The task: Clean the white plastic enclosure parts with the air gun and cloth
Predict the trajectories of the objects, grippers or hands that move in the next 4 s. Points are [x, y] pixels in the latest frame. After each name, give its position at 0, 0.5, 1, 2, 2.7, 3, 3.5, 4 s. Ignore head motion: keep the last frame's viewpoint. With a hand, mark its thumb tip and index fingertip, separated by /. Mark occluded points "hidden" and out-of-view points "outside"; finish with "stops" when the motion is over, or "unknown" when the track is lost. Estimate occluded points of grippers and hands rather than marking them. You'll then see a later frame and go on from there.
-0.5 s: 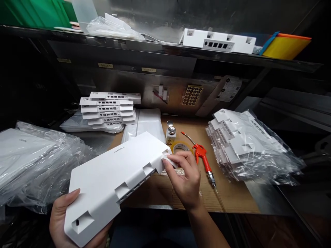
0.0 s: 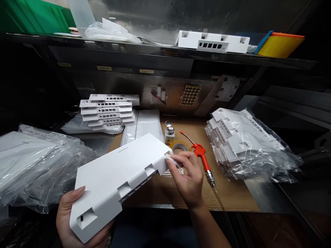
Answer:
white plastic enclosure cover: hidden hidden [136, 172] [125, 175] [124, 173] [131, 168] [138, 181] [140, 180]
small white cloth: [171, 161] [189, 157] [174, 173] [130, 192] [100, 227] [164, 209] [184, 159] [189, 158]
right hand: [173, 161]/[172, 157] [187, 158]/[188, 156] [171, 177]/[172, 174] [133, 195]/[128, 190] [110, 225]/[100, 224] [161, 206]/[159, 207] [183, 158]/[179, 158] [188, 158]/[183, 158]

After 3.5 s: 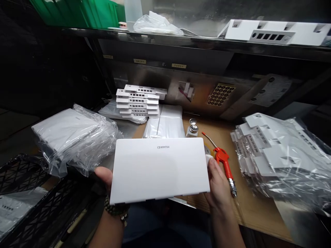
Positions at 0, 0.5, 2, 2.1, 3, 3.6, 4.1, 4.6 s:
white plastic enclosure cover: [160, 169] [164, 169] [181, 158] [177, 157] [171, 154] [152, 154] [148, 158] [154, 175]
small white cloth: [209, 159] [215, 160] [236, 159] [200, 167] [155, 186] [207, 169] [201, 168] [205, 141]
right hand: [210, 158]/[203, 158] [216, 160]/[208, 158] [230, 160]/[233, 155] [200, 170]/[201, 163] [159, 188]/[157, 186] [206, 169]/[204, 167] [202, 169]/[200, 166] [208, 142]/[205, 141]

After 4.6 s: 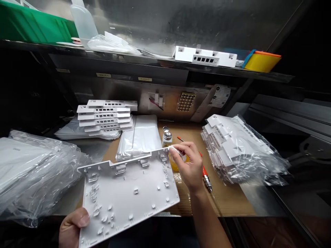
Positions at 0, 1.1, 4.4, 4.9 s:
white plastic enclosure cover: [128, 196] [138, 194] hidden hidden
small white cloth: [172, 149] [125, 163] [175, 158] [175, 158]
red air gun: [204, 172] [204, 172] outside [198, 155]
left hand: [88, 224]/[103, 169] [132, 212]/[125, 166] unknown
right hand: [174, 149]/[172, 148] [137, 164]/[134, 160] outside [194, 154]/[200, 149]

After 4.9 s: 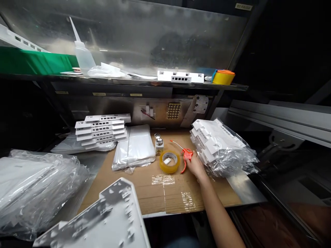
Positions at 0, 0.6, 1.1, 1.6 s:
white plastic enclosure cover: hidden [169, 178] [182, 170] [170, 174]
right hand: [184, 156]/[190, 150] [192, 170]/[185, 169] [204, 168]/[198, 166] [190, 165]/[183, 164]

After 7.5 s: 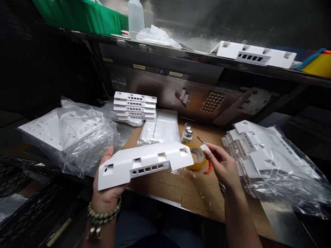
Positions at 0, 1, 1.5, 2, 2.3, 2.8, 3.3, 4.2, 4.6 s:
white plastic enclosure cover: [145, 163] [145, 162] [146, 159] [154, 159] [153, 160] [148, 158] [138, 149] [158, 163] [156, 166]
small white cloth: [205, 148] [169, 162] [148, 175] [167, 177] [151, 187] [149, 221] [177, 216] [207, 163] [206, 162]
left hand: [111, 144]/[133, 149] [117, 159]/[124, 145] [122, 155]/[132, 143] [121, 152]/[136, 145] [121, 152]/[135, 144] [119, 151]/[133, 142] [102, 149]/[122, 135] [103, 156]/[130, 145] [98, 163]/[127, 151]
right hand: [205, 151]/[204, 145] [168, 168]/[167, 165] [148, 180]/[146, 175] [168, 180]/[169, 179] [153, 189]/[151, 187] [148, 226]/[146, 219] [179, 217]/[176, 211] [209, 162]/[203, 159] [206, 161]/[200, 161]

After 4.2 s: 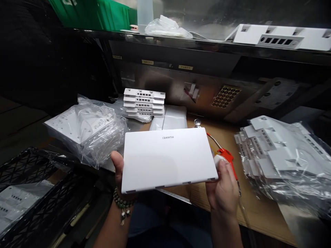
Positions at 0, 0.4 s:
left hand: [116, 150]/[140, 140] [112, 156]/[138, 145]

